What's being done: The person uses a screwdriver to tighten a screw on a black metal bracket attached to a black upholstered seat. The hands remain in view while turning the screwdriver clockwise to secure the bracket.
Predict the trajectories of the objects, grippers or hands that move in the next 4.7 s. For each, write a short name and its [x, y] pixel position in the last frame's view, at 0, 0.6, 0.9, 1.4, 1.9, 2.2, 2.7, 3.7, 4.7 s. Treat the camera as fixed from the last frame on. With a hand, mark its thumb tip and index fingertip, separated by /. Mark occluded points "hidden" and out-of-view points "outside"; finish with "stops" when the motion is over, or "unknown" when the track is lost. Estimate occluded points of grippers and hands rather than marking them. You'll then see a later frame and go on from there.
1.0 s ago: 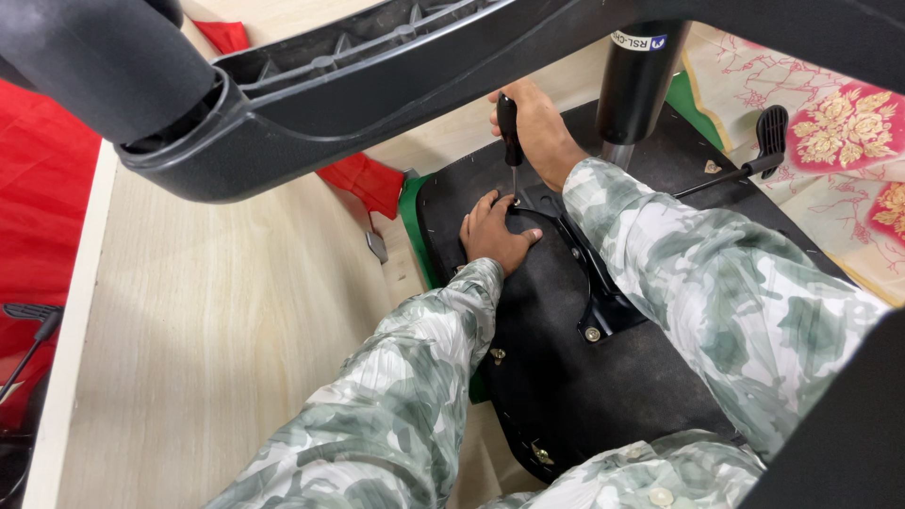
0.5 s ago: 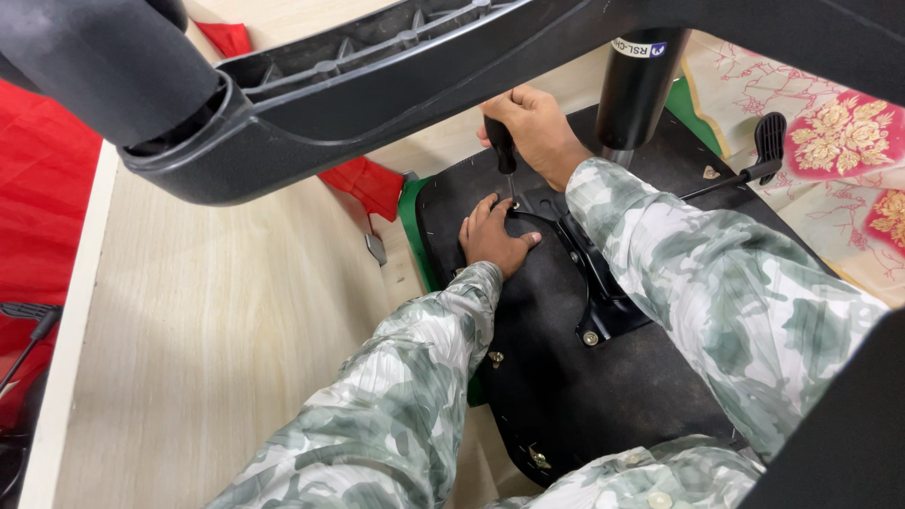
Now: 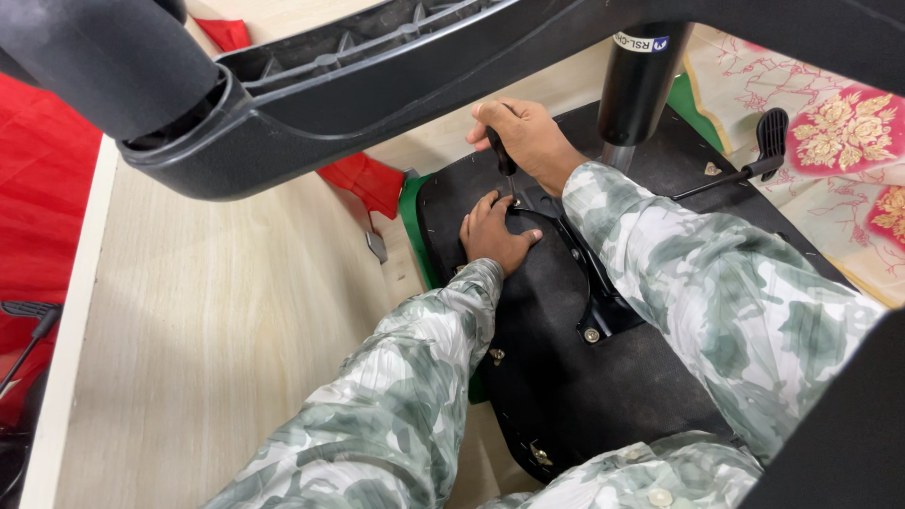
right hand: [480, 106]/[472, 132] [482, 109]/[477, 137] [480, 111]/[474, 140] [482, 109]/[476, 139] [482, 108]/[475, 137] [490, 95]/[485, 126] [498, 94]/[488, 122] [467, 110]/[463, 131] [486, 99]/[484, 112]

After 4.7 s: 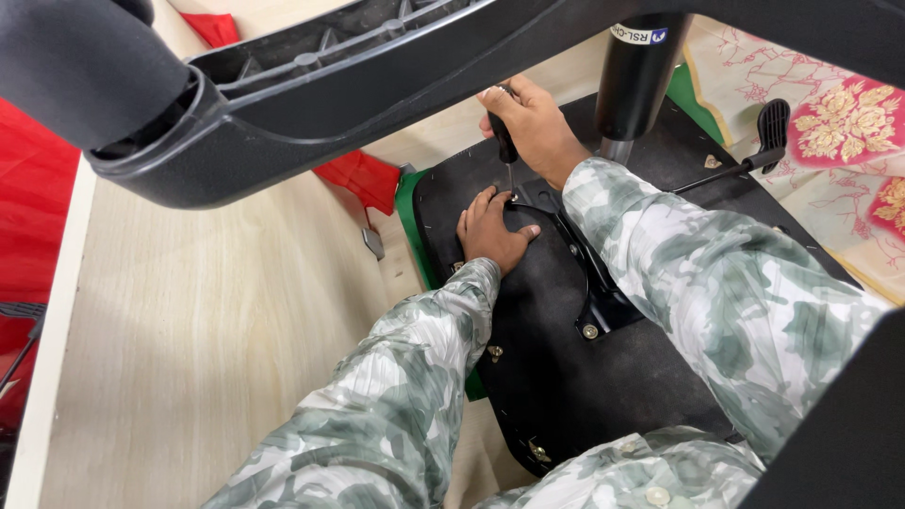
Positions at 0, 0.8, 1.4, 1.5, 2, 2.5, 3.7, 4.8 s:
right hand: [485, 93]/[483, 106] [498, 84]/[484, 111] [469, 101]/[481, 112] [476, 100]/[469, 114] [473, 102]/[475, 133] [472, 106]/[476, 136] [492, 86]/[479, 113] [492, 89]/[499, 100]

